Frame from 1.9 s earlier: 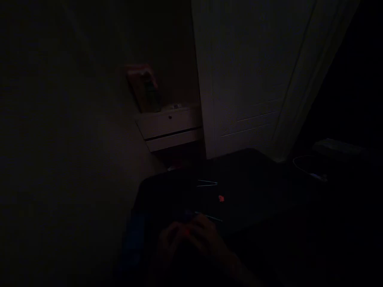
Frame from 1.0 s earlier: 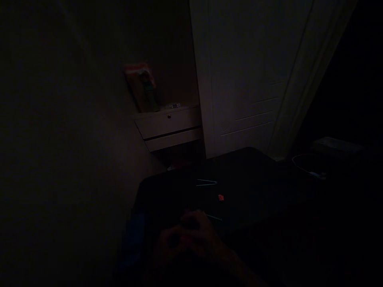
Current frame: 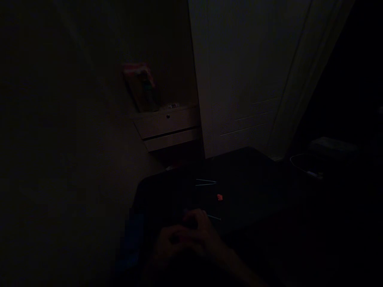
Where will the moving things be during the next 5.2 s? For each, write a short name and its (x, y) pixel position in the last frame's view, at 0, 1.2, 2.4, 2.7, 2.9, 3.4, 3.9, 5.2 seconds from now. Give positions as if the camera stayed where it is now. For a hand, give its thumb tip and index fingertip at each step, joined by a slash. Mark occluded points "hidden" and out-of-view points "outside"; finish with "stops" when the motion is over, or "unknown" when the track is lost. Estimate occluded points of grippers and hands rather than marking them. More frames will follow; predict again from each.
small orange piece: (220, 197) hidden (184, 216) (184, 219) (184, 220) (185, 224) (185, 226) (181, 223)
thin metal tool: (211, 216) (211, 216) (211, 216) (211, 216) (211, 216) (211, 216) (211, 216) (201, 213)
left hand: (191, 242)/(191, 234) (181, 215)/(180, 214) (185, 221)/(185, 215) (185, 220)/(186, 218) (184, 220)/(185, 220) (186, 223)/(187, 222) (187, 225)/(187, 228) (185, 222)/(183, 222)
right hand: (182, 240)/(176, 233) (214, 199)/(210, 191) (184, 215)/(182, 215) (186, 220)/(184, 215) (185, 223)/(185, 221) (187, 225)/(187, 227) (187, 229)/(186, 233) (204, 209)/(200, 210)

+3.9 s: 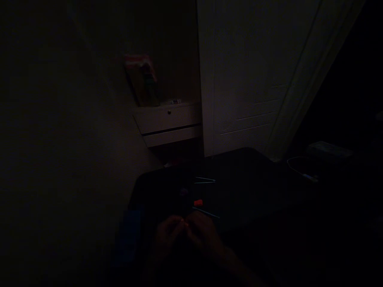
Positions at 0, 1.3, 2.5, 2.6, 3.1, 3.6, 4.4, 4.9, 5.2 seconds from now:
small orange piece: (184, 223) (180, 219) (182, 221) (184, 221) (184, 221) (180, 225) (186, 214) (184, 218) (183, 218)
thin metal tool: (206, 212) (201, 210) (189, 217) (190, 216) (188, 224) (186, 226) (189, 222) (192, 219) (191, 222)
left hand: (186, 223)/(186, 225) (184, 220)/(181, 219) (184, 223)/(184, 216) (184, 222)/(185, 217) (186, 224)/(186, 219) (183, 226)/(184, 222) (183, 217)/(187, 212) (185, 220)/(186, 216) (183, 220)/(183, 217)
right hand: (185, 226)/(184, 230) (203, 207)/(199, 207) (186, 222)/(183, 220) (187, 222)/(184, 219) (188, 227)/(183, 222) (187, 229)/(184, 227) (189, 212)/(186, 211) (187, 219)/(182, 215) (187, 225)/(180, 214)

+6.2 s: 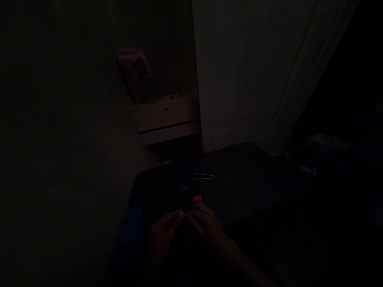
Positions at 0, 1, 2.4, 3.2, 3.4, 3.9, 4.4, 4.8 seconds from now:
left hand: (183, 218)/(182, 213) (183, 219)/(182, 215) (183, 217)/(181, 212) (185, 220)/(185, 217) (185, 221)/(185, 219) (187, 222)/(186, 221) (185, 220)/(184, 216) (182, 218)/(182, 215)
right hand: (187, 216)/(185, 220) (187, 219)/(186, 227) (187, 216)/(185, 222) (189, 218)/(187, 226) (189, 219)/(186, 225) (189, 221)/(188, 229) (191, 221)/(185, 225) (190, 221)/(183, 223)

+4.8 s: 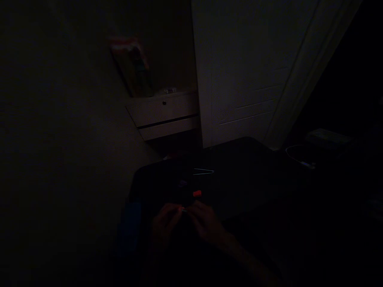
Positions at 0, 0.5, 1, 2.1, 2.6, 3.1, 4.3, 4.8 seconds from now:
small orange piece: (181, 209) (174, 205) (177, 209) (182, 211) (184, 212) (182, 210) (183, 213) (182, 209)
left hand: (181, 212)/(181, 209) (174, 206)/(175, 204) (177, 207)/(178, 209) (182, 212)/(181, 222) (185, 214)/(186, 223) (186, 214)/(188, 219) (183, 211)/(182, 225) (184, 210)/(184, 226)
right hand: (189, 215)/(182, 217) (191, 211)/(182, 210) (189, 213)/(180, 208) (184, 219)/(180, 213) (185, 217)/(182, 212) (187, 219)/(184, 217) (182, 220)/(181, 214) (186, 220)/(181, 215)

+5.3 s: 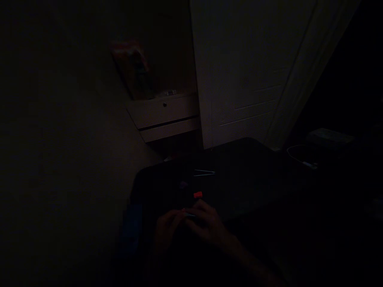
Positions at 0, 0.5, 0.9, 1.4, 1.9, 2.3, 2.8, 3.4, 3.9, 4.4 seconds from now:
thin metal tool: (190, 214) (186, 209) (186, 209) (187, 211) (187, 212) (187, 213) (188, 207) hidden hidden hidden
left hand: (183, 213)/(185, 217) (180, 209)/(181, 207) (183, 211)/(182, 210) (184, 212)/(183, 212) (184, 211)/(183, 213) (183, 211)/(183, 215) (182, 211)/(183, 212) (187, 216)/(186, 216) (185, 214)/(184, 211) (186, 214)/(186, 213)
right hand: (187, 220)/(182, 211) (188, 211)/(184, 216) (188, 211)/(184, 216) (188, 211)/(188, 222) (187, 215)/(188, 224) (188, 216)/(188, 225) (191, 208)/(188, 216) (188, 213)/(187, 220) (189, 212)/(187, 218) (188, 212)/(188, 221)

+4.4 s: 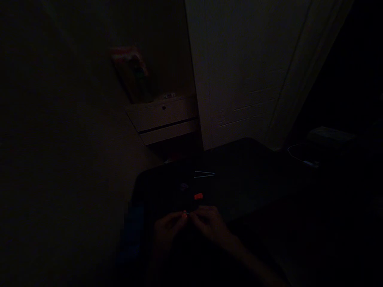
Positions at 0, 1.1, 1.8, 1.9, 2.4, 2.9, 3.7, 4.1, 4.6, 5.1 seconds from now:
left hand: (187, 216)/(187, 215) (186, 217)/(185, 216) (181, 214)/(181, 215) (179, 213)/(179, 213) (182, 215)/(182, 214) stops
right hand: (189, 214)/(189, 224) (190, 220)/(192, 229) (191, 220)/(191, 227) (192, 217)/(190, 223) (190, 217)/(184, 216) (190, 221)/(186, 222) (191, 218)/(186, 217) (190, 223)/(186, 221) stops

